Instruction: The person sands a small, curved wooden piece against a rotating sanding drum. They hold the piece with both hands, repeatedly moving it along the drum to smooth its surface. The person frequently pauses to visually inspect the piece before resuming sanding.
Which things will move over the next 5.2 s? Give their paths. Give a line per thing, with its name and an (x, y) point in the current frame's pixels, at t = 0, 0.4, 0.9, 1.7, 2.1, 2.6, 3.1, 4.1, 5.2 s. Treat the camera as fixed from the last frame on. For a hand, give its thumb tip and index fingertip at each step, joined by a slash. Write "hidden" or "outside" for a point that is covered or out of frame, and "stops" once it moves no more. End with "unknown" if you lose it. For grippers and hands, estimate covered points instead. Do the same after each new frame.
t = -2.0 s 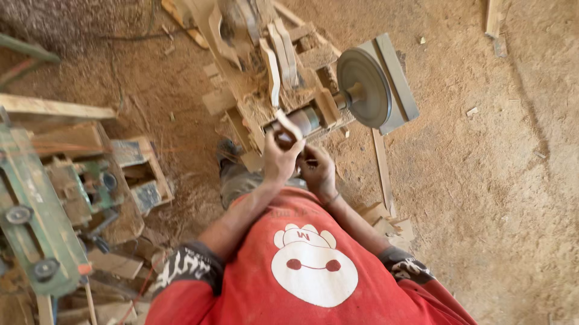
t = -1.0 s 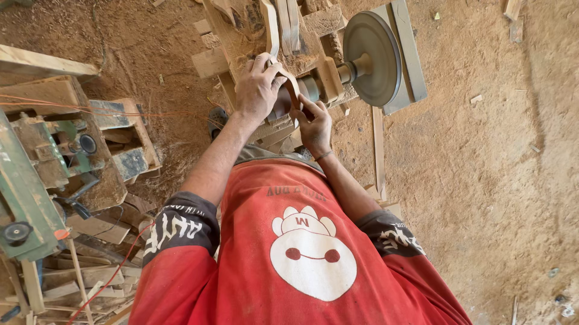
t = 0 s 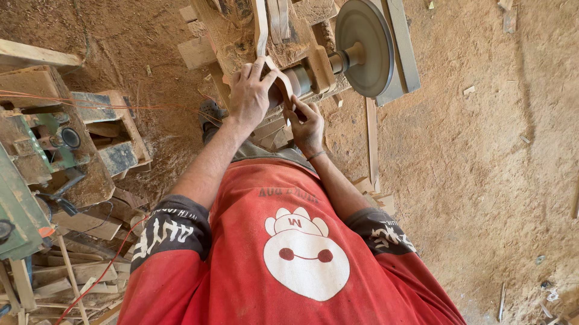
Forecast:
curved wooden piece: (285, 83) (288, 88) (286, 80) (286, 81) (287, 87) (296, 102) (293, 95) (288, 84) (271, 77)
left hand: (265, 82)/(274, 69) (269, 96)/(278, 79) (256, 85)/(272, 68) (263, 83)/(275, 67) (269, 93)/(277, 75) (274, 107)/(288, 94) (278, 99)/(285, 88) (266, 73)/(284, 58) (269, 56)/(262, 41)
right hand: (287, 112)/(293, 96) (290, 119)/(298, 103) (288, 108)/(295, 93) (288, 107)/(295, 92) (289, 115)/(296, 99) (298, 131)/(305, 116) (295, 123)/(302, 109) (296, 107)/(302, 85) (285, 95)/(290, 95)

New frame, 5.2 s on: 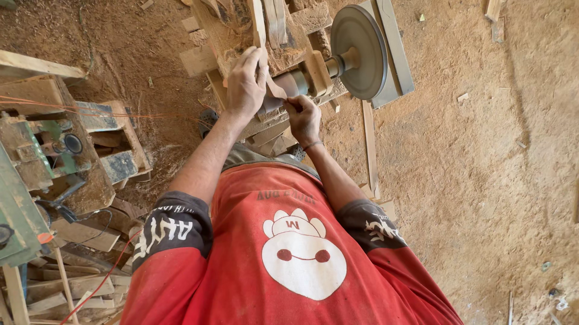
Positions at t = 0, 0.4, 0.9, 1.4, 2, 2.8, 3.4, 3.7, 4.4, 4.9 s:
curved wooden piece: (270, 82) (268, 80) (272, 89) (274, 98) (269, 88) (277, 109) (289, 134) (286, 111) (294, 111) (275, 85)
left hand: (267, 62)/(260, 48) (263, 60)/(256, 46) (271, 78)/(264, 64) (275, 94)/(270, 85) (266, 74)/(259, 65) (278, 103)/(271, 96) (289, 130)/(283, 121) (299, 127)/(289, 113) (283, 114)/(287, 104) (264, 83)/(258, 69)
right hand: (283, 99)/(288, 99) (281, 98)/(286, 97) (283, 112)/(287, 110) (286, 127)/(289, 126) (281, 109)/(285, 107) (290, 135)/(291, 134) (306, 160)/(307, 158) (302, 147)/(304, 143) (309, 119)/(311, 114) (291, 117)/(296, 115)

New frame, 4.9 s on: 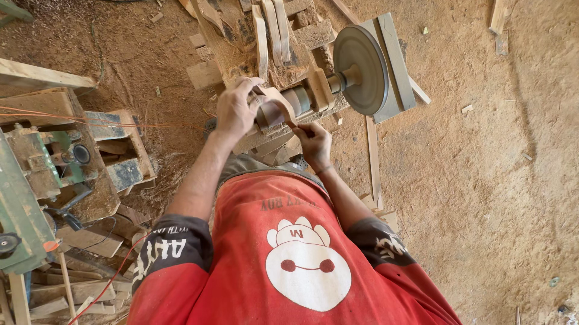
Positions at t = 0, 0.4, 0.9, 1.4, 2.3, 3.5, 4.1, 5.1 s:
curved wooden piece: (279, 98) (274, 88) (270, 80) (281, 93) (290, 117) (299, 121) (289, 112) (279, 95)
left hand: (268, 97)/(262, 84) (257, 84)/(252, 79) (255, 72)/(249, 67) (265, 87)/(260, 80) (279, 108)/(273, 103) (291, 105)/(294, 100) (272, 100)/(268, 102) (263, 86)/(258, 84)
right hand: (294, 129)/(298, 128) (290, 116)/(293, 116) (289, 110)/(291, 110) (294, 123)/(297, 121) (297, 146)/(299, 143) (299, 156)/(300, 156) (308, 137)/(310, 135) (291, 119)/(293, 117)

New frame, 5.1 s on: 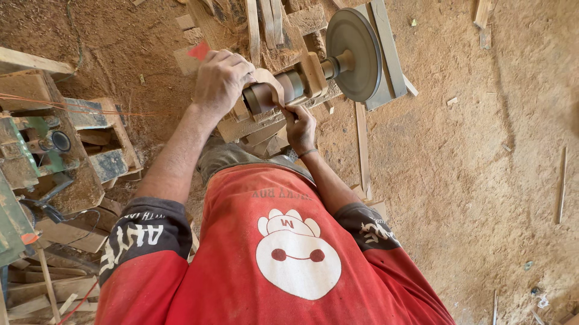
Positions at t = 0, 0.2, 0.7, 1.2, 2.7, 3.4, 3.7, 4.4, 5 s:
curved wooden piece: (271, 81) (274, 88) (283, 108) (284, 116) (303, 132) (288, 96) (274, 108) (272, 94) (265, 73)
left hand: (255, 71)/(250, 69) (257, 82)/(252, 76) (271, 93)/(268, 89) (274, 99)/(271, 97) (289, 123)/(296, 117) (276, 118)/(290, 125) (282, 124)/(292, 134) (249, 86)/(246, 81) (239, 53)/(237, 59)
right hand: (283, 107)/(286, 104) (286, 114)/(287, 112) (289, 136)/(290, 134) (289, 150)/(291, 147) (312, 156)/(313, 154) (290, 125)/(289, 114) (292, 136)/(296, 126) (287, 122)/(290, 117) (278, 100)/(280, 98)

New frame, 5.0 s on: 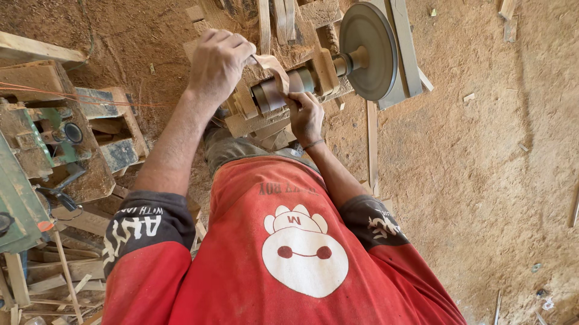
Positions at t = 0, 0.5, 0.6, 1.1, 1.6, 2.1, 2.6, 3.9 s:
curved wooden piece: (275, 68) (275, 66) (278, 70) (284, 92) (291, 106) (294, 114) (296, 118) (308, 130)
left hand: (249, 47)/(247, 53) (256, 47)/(250, 49) (260, 54)/(253, 52) (264, 78)/(259, 75) (275, 83)/(274, 86) (273, 105)/(274, 100) (270, 111)/(292, 100) (282, 145)/(275, 124)
right hand: (288, 97)/(290, 94) (285, 100)/(289, 99) (287, 102)/(291, 102) (290, 122)/(293, 120) (294, 136)/(295, 133) (294, 143)/(296, 141) (296, 143)/(300, 142) (345, 117)/(350, 117)

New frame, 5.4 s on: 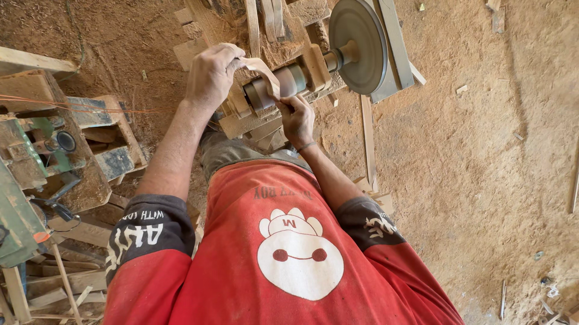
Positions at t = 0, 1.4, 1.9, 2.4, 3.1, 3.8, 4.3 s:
curved wooden piece: (265, 71) (290, 113) (296, 119) (294, 106) (279, 90) (271, 75) (273, 75)
left hand: (243, 57)/(241, 55) (286, 100)/(283, 98) (296, 93)/(293, 99) (296, 105)/(289, 81) (283, 112)/(276, 84) (265, 100)/(262, 86) (272, 48)/(267, 41)
right hand: (278, 102)/(282, 100) (293, 141)/(297, 140) (297, 138)/(300, 138) (306, 143)/(303, 144) (293, 129)/(293, 138) (278, 115)/(273, 116) (281, 102)/(290, 101)

